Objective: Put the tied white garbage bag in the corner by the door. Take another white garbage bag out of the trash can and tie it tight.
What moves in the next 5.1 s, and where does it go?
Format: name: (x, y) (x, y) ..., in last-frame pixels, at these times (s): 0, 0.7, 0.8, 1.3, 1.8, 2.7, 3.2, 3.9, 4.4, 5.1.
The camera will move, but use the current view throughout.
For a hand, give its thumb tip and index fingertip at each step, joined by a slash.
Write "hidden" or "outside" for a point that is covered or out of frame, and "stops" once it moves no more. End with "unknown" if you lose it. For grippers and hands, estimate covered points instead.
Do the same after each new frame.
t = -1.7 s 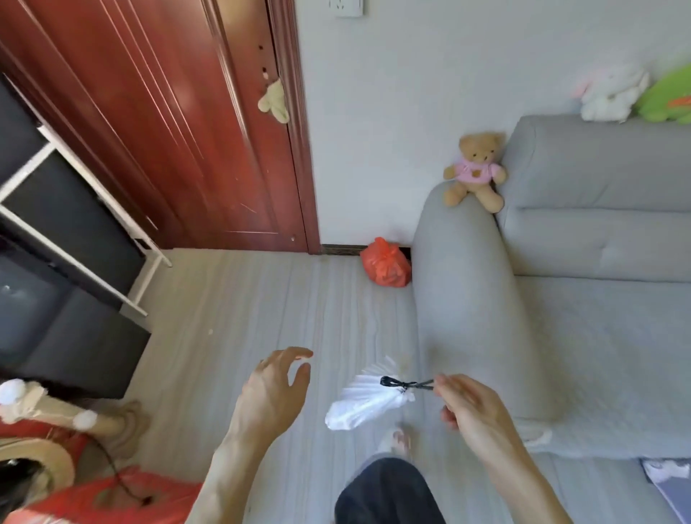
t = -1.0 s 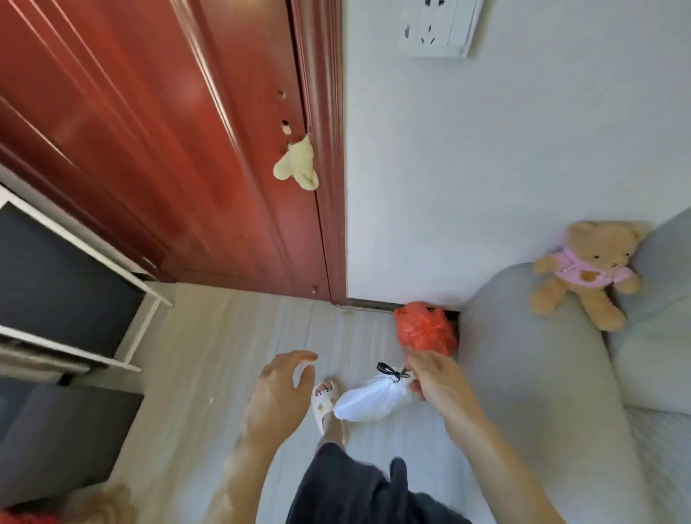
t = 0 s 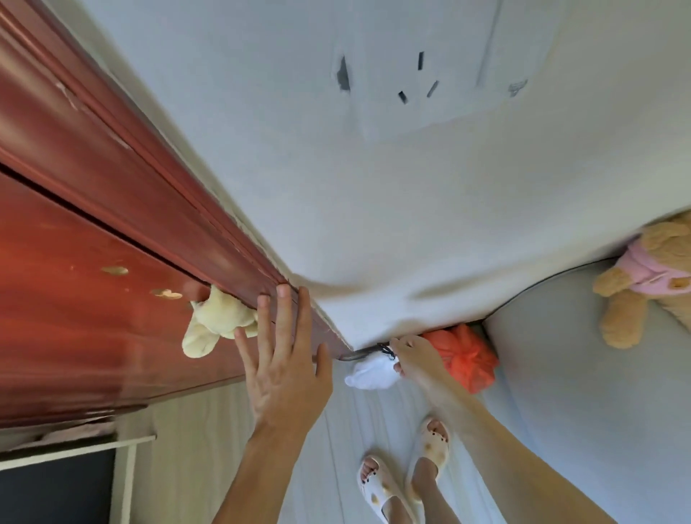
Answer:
left hand: (319, 351)/(294, 296) (367, 410)/(352, 356) (400, 450)/(384, 388) outside unknown
right hand: (397, 352)/(406, 361) (476, 426)/(464, 415) (542, 509)/(530, 491) unknown

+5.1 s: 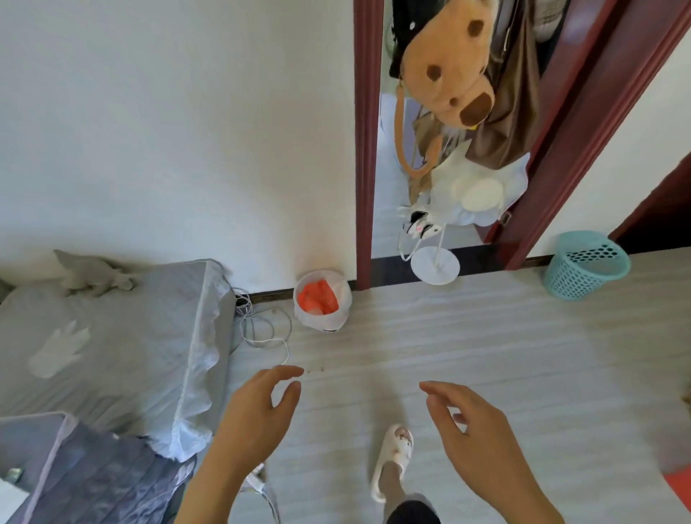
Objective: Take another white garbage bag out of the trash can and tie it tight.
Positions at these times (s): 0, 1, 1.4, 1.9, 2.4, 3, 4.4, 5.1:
white drawstring garbage bag with red contents: (322, 299) (322, 299) (322, 300) (340, 299) (331, 303) (337, 297) (338, 300) (335, 306)
lavender perforated plastic trash can: (323, 310) (323, 310) (322, 309) (340, 304) (330, 306) (338, 300) (337, 296) (332, 299)
left hand: (296, 381)/(304, 368) (305, 299)/(301, 291) (302, 286)/(297, 277) (325, 290)/(314, 281) (317, 295)/(307, 290) (348, 315)/(351, 307) (314, 305)/(308, 288) (306, 310)/(307, 289)
right hand: (429, 397)/(416, 384) (337, 299)/(346, 300) (338, 306)/(342, 302) (360, 290)/(362, 296) (353, 302)/(351, 307) (363, 289)/(360, 289) (350, 274)/(350, 275) (341, 281)/(340, 282)

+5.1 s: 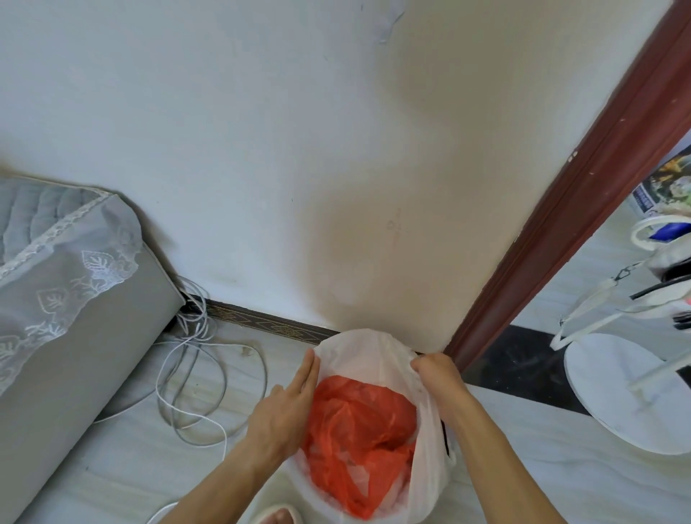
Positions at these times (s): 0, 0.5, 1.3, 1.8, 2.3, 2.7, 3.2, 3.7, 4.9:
white drawstring garbage bag with red contents: (370, 428) (348, 439) (354, 432) (352, 458) (367, 455) (392, 455) (368, 436) (378, 436) (379, 445)
lavender perforated plastic trash can: (370, 435) (349, 450) (371, 441) stops
left hand: (288, 411)/(314, 351) (296, 400)/(298, 353) (285, 372)/(284, 342) (257, 428)/(244, 455) (278, 352)/(265, 358) (295, 318)/(284, 262) (499, 519)/(493, 445) (527, 466)/(514, 466) (503, 414)/(497, 409)
right hand: (412, 365)/(409, 368) (378, 392)/(394, 396) (407, 368)/(398, 357) (433, 478)/(444, 481) (492, 351)/(487, 365) (523, 393)/(535, 356) (528, 420)/(553, 381) (524, 446)/(509, 452) (544, 418)/(516, 428)

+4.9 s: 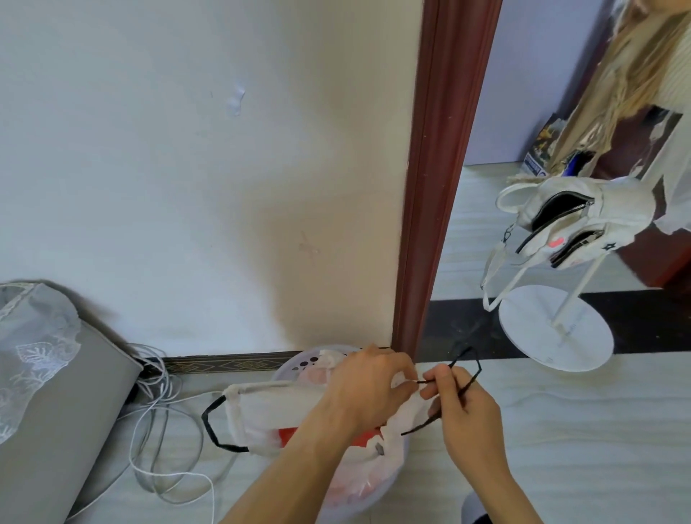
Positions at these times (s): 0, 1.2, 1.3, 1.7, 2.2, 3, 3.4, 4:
white drawstring garbage bag with red contents: (324, 432) (326, 437) (324, 437) (307, 470) (313, 453) (301, 455) (324, 438) (326, 456)
left hand: (415, 375)/(413, 373) (233, 426)/(228, 440) (237, 407)/(239, 423) (249, 364)/(254, 377) (214, 362)/(234, 376) (221, 325)/(250, 325) (256, 327)/(248, 314) (317, 350)/(333, 360)
right hand: (443, 368)/(425, 383) (385, 361)/(408, 339) (363, 362)/(392, 326) (261, 379)/(262, 367) (312, 378)/(317, 383) (313, 433)/(321, 436) (356, 428)/(367, 416) (346, 367)/(334, 364)

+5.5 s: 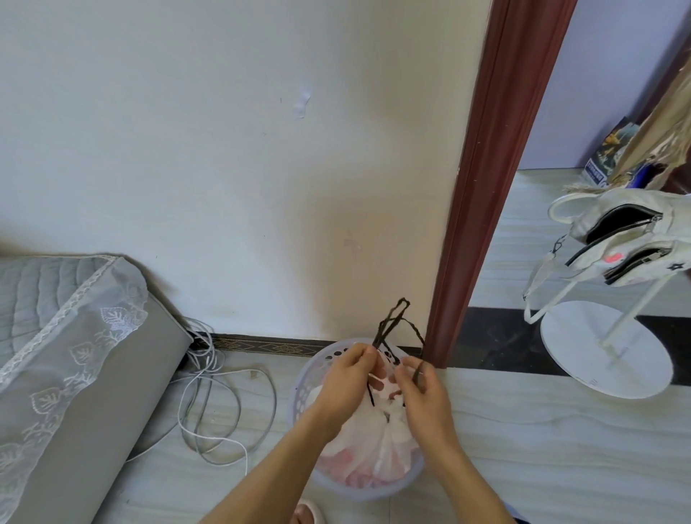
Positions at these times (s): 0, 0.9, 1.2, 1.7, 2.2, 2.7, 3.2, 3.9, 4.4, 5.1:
white drawstring garbage bag with red contents: (367, 438) (357, 426) (355, 431) (357, 433) (356, 433) (364, 433) (378, 432) (384, 439) stops
left hand: (371, 349)/(381, 369) (346, 330)/(358, 338) (348, 328)/(360, 339) (342, 326)/(356, 331) (343, 318)/(356, 323) (344, 318)/(359, 324) (382, 323)/(382, 337) (413, 400)/(427, 395) (435, 400)/(437, 393) (428, 397)/(430, 389)
right hand: (399, 365)/(397, 361) (381, 366)/(415, 354) (376, 388)/(389, 393) (351, 368)/(347, 366) (383, 384)/(378, 375) (406, 380)/(393, 384) (425, 358)/(417, 362) (467, 367)/(457, 374) (462, 358)/(452, 366) (474, 354)/(464, 355)

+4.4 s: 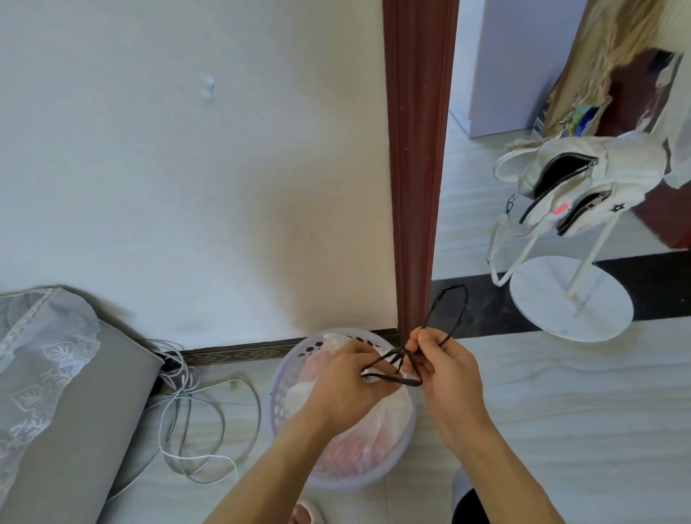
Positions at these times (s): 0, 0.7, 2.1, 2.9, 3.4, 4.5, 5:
white drawstring garbage bag with red contents: (354, 427) (358, 425) (343, 427) (335, 432) (340, 431) stops
left hand: (400, 379)/(401, 372) (394, 378)/(397, 369) (358, 335)/(367, 364) (322, 274)/(340, 298) (369, 299)/(372, 303) (362, 350)/(374, 348) (371, 352)/(373, 360)
right hand: (420, 333)/(410, 342) (432, 326)/(422, 329) (380, 355)/(371, 356) (345, 365)/(334, 376) (349, 374)/(346, 400) (375, 346)/(378, 342) unknown

